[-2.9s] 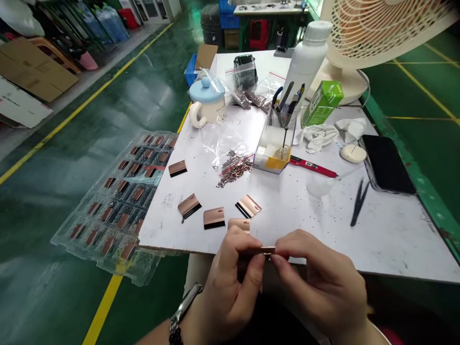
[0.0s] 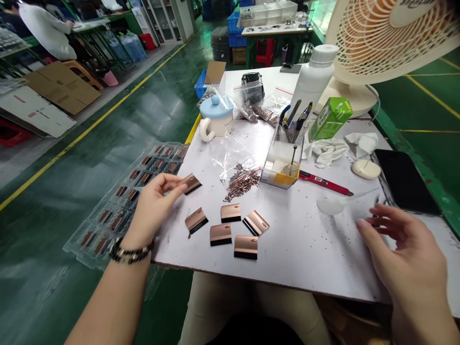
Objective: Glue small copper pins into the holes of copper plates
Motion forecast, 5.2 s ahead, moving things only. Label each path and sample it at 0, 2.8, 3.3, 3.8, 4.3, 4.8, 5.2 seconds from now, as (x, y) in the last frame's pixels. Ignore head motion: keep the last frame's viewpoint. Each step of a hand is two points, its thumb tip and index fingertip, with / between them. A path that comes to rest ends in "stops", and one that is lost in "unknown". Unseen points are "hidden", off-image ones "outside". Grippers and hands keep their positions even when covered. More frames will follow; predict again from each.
copper plate with black edge: (190, 183) (293, 268) (292, 268) (290, 271) (278, 284) (236, 285) (235, 282)
translucent glue squeeze bottle: (332, 204) (405, 302) (411, 313) (426, 213) (334, 201) stops
left hand: (189, 188)/(185, 186) (296, 267)/(280, 263) (296, 266)/(279, 262) (296, 267)/(277, 262) (279, 277)/(268, 273) (233, 286)/(232, 283) (235, 284)/(233, 280)
right hand: (354, 221)/(374, 206) (412, 298)/(369, 305) (379, 299)/(381, 330) (429, 213)/(437, 216) (343, 211)/(365, 204) (229, 201)/(230, 208) (227, 200)/(227, 202)

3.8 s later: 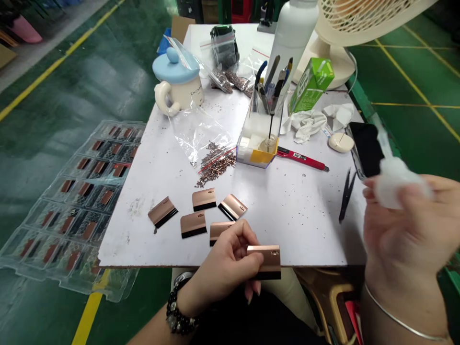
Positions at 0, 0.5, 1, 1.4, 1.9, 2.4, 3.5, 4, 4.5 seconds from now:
copper plate with black edge: (264, 261) (255, 276) (213, 285) (212, 282) (214, 260) (253, 249) (288, 259) (290, 263) (284, 265)
translucent glue squeeze bottle: (395, 182) (310, 179) stops
left hand: (271, 253)/(253, 249) (253, 269)/(243, 262) (202, 286)/(202, 280) (203, 284)/(204, 276) (208, 263)/(207, 263) (251, 249)/(248, 253) (287, 268)/(280, 253) (289, 273)/(284, 261) (280, 270)/(280, 266)
right hand: (400, 183)/(404, 185) (319, 188)/(341, 179) (199, 188)/(202, 195) (198, 187)/(199, 189) (250, 208)/(246, 205) (302, 237)/(304, 235) (299, 273)/(302, 275) (306, 269)/(309, 276) (300, 270)/(303, 261)

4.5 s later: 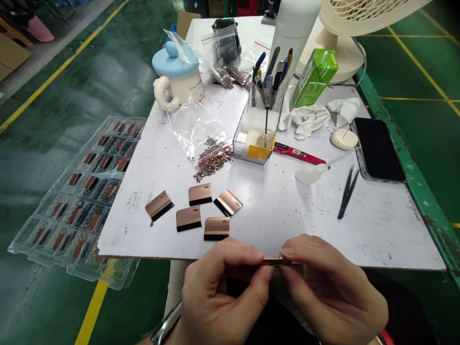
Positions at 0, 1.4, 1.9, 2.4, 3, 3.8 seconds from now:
copper plate with black edge: (272, 262) (232, 278) (235, 269) (229, 261) (223, 252) (230, 259)
thin black applicator stick: (267, 123) (290, 116) (258, 241) (266, 170) (273, 115) (262, 118)
left hand: (268, 266)/(266, 262) (220, 310)/(230, 335) (219, 298)/(223, 315) unknown
right hand: (289, 268)/(289, 259) (303, 113)/(293, 82) (282, 192)/(293, 173) unknown

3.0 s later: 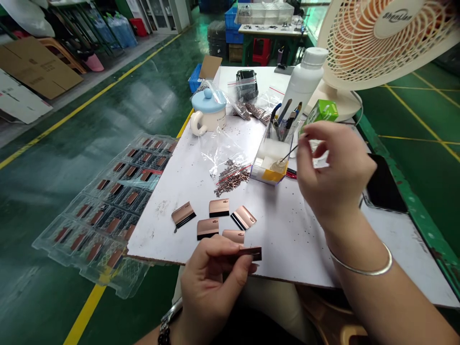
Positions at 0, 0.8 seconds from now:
left hand: (244, 257)/(240, 251) (247, 270)/(246, 263)
right hand: (306, 147)/(302, 132) (280, 265)/(266, 265)

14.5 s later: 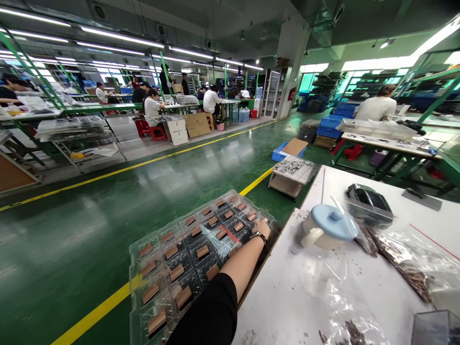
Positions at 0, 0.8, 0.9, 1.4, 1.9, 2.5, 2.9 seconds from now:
copper plate with black edge: hidden (295, 297) (299, 328) (303, 333) stops

